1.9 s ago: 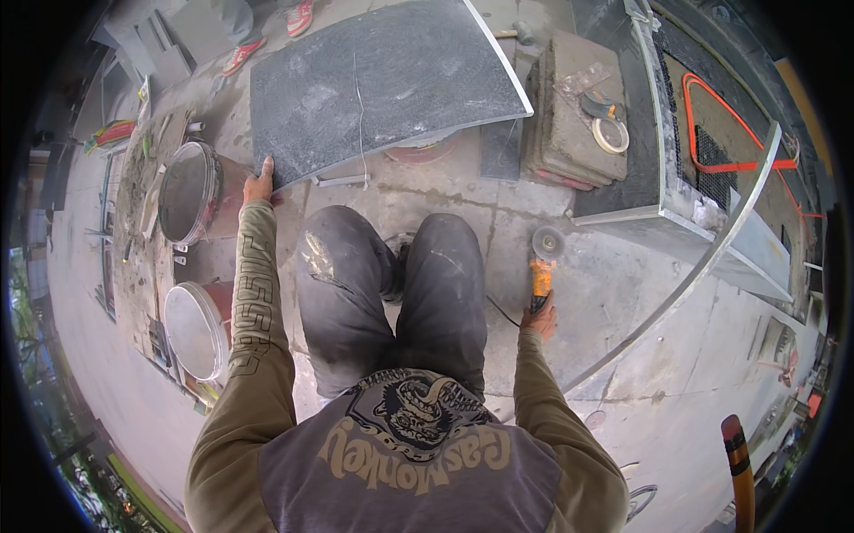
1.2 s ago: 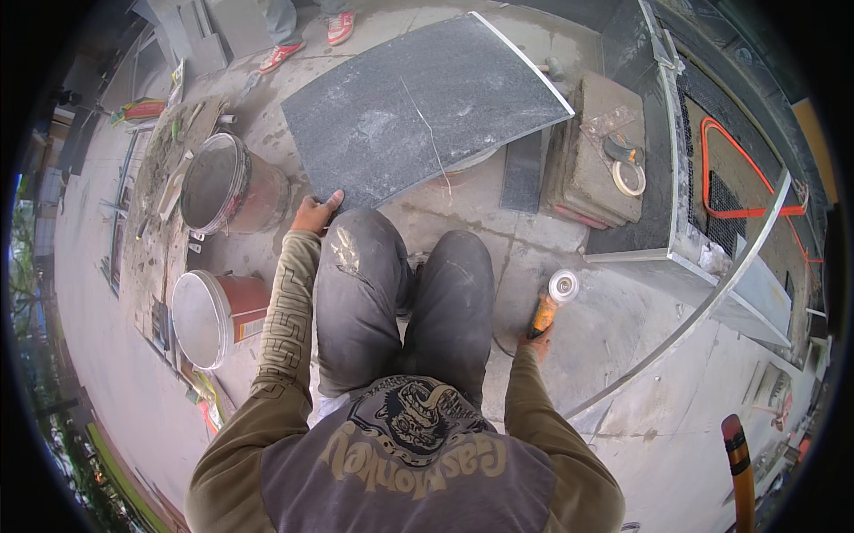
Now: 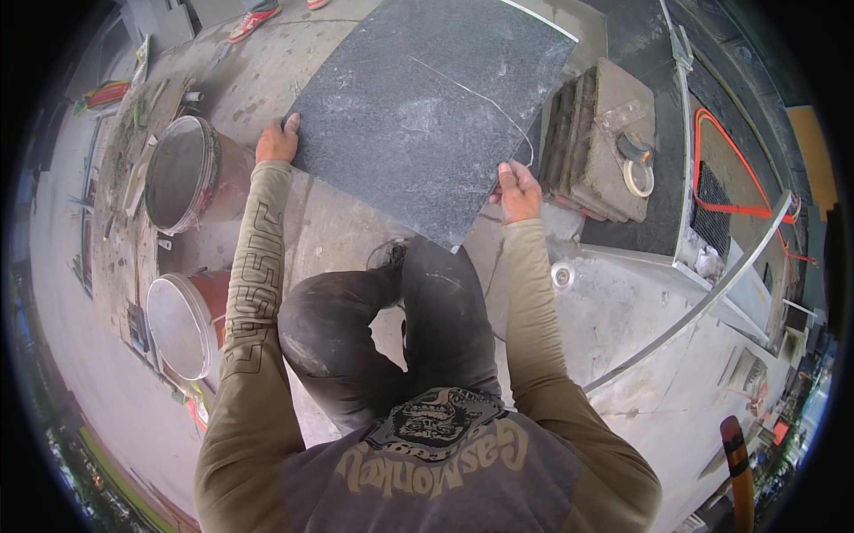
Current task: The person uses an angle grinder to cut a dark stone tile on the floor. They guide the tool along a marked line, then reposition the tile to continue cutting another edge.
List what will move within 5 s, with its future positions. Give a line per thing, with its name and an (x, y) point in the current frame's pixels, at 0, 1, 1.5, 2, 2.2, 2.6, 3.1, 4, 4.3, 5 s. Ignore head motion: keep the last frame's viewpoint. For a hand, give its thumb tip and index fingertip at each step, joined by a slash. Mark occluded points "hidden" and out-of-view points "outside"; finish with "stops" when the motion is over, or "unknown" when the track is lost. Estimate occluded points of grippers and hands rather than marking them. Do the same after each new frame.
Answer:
dark gray stone tile: (430, 107) (429, 86) (422, 100) (425, 106) (417, 100) (410, 86) stops
orange angle grinder: (559, 284) (559, 284) (542, 300) (547, 294) (519, 285) (414, 275) (299, 265) (251, 228) (261, 226) (258, 238)
left hand: (294, 114)/(277, 120) (293, 124)/(297, 129) (315, 130)/(315, 138) (320, 123)/(316, 135) (311, 109)/(310, 117) (280, 171)/(284, 163) (335, 215)/(346, 207) (356, 210)/(361, 193) (355, 224)/(361, 207) (309, 218)/(319, 190)
right hand: (496, 166)/(498, 163) (498, 146)/(510, 135) (522, 303)/(542, 299) (526, 307)/(544, 310) (525, 305)/(541, 296) (472, 287)/(481, 258) (384, 252)/(359, 211) (321, 205)/(323, 174) (324, 206)/(331, 177) (323, 213)/(324, 178)

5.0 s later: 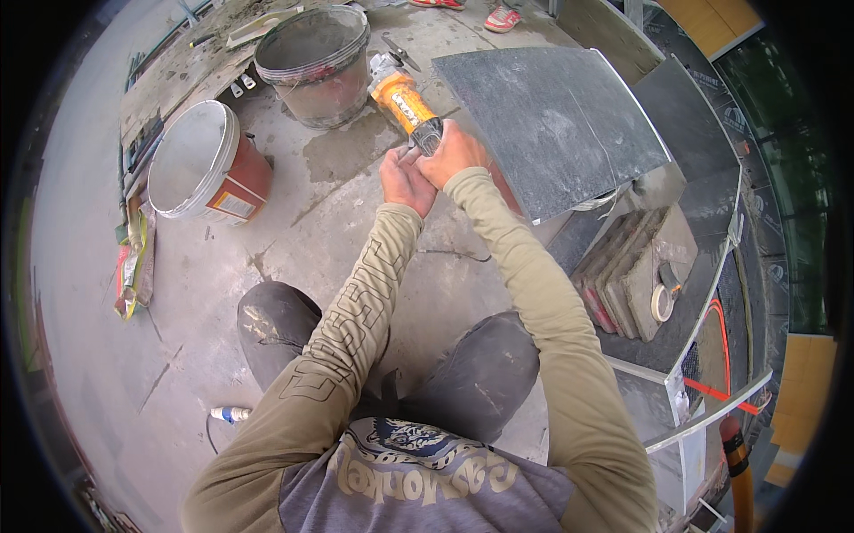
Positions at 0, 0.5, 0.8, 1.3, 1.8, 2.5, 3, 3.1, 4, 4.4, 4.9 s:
orange angle grinder: (404, 103) (396, 144) (399, 120) (402, 98) (404, 93) stops
left hand: (405, 152)/(428, 141) (384, 172)/(410, 162) (399, 107)/(423, 107) (411, 82)/(431, 85) (421, 75)/(434, 78) (417, 74)/(434, 78) (416, 72)/(432, 77) (417, 73)/(432, 76) (421, 72)/(433, 76) stops
right hand: (423, 156)/(446, 133) (413, 193)/(430, 176) (432, 174)/(452, 138) (441, 159)/(429, 103) (446, 149)/(431, 98) stops

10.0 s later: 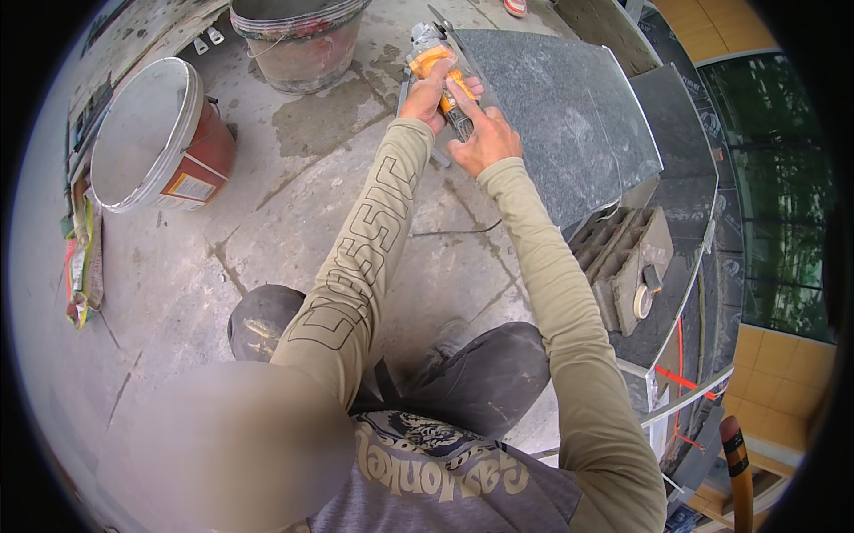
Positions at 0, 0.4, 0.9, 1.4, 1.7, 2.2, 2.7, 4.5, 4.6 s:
right hand: (461, 145)/(452, 86) (460, 144)/(453, 85) (458, 134)/(447, 80) (462, 144)/(451, 88) (462, 148)/(452, 91) (462, 149)/(453, 92) (459, 141)/(449, 84) (468, 161)/(457, 103) (468, 163)/(457, 104)

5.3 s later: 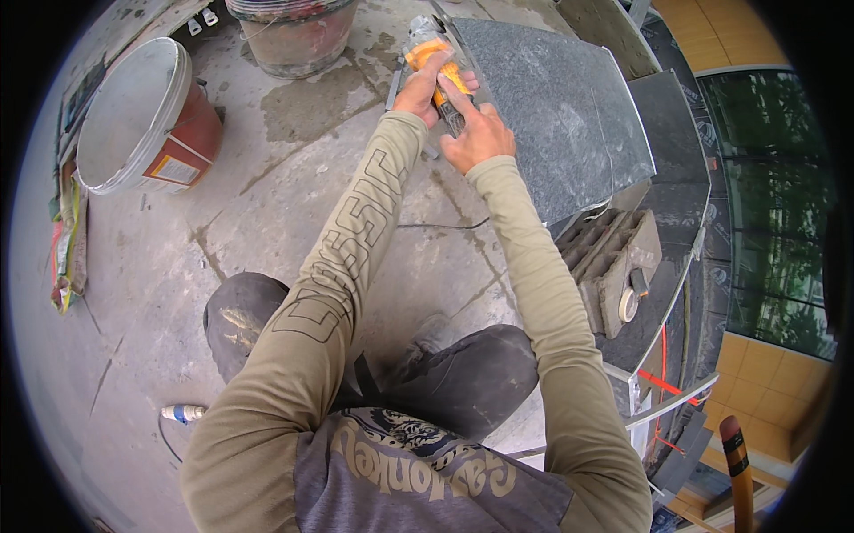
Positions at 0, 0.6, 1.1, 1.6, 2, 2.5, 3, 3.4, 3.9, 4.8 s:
orange angle grinder: (439, 73) (441, 68) (443, 81) (447, 89) (443, 83) (442, 78) (441, 73) (441, 72) (445, 87) (442, 77)
right hand: (453, 140)/(444, 81) (452, 133)/(445, 75) (455, 150)/(450, 90) (459, 159)/(454, 99) (456, 153)/(450, 92) (455, 146)/(448, 86) (450, 141)/(446, 84) (449, 138)/(443, 85) (455, 157)/(449, 101) (453, 145)/(446, 89)

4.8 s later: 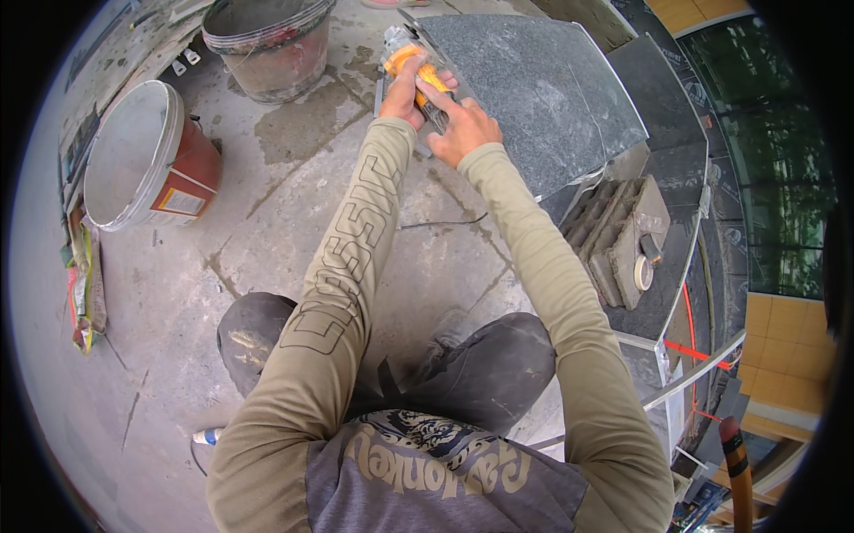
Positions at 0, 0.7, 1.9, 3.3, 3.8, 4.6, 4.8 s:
orange angle grinder: (418, 76) (426, 86) (423, 81) (429, 95) (422, 83) (432, 94) (433, 98)
left hand: (421, 54)/(429, 61) (426, 64)/(435, 69) (423, 59)/(432, 65) (428, 74)/(439, 76) (425, 61)/(434, 66) (431, 73)/(439, 78) (435, 76)/(441, 81)
right hand: (439, 138)/(423, 86) (447, 152)/(430, 97) (442, 145)/(427, 92) (450, 163)/(435, 107) (444, 146)/(428, 93) (454, 163)/(436, 106) (455, 166)/(439, 111)

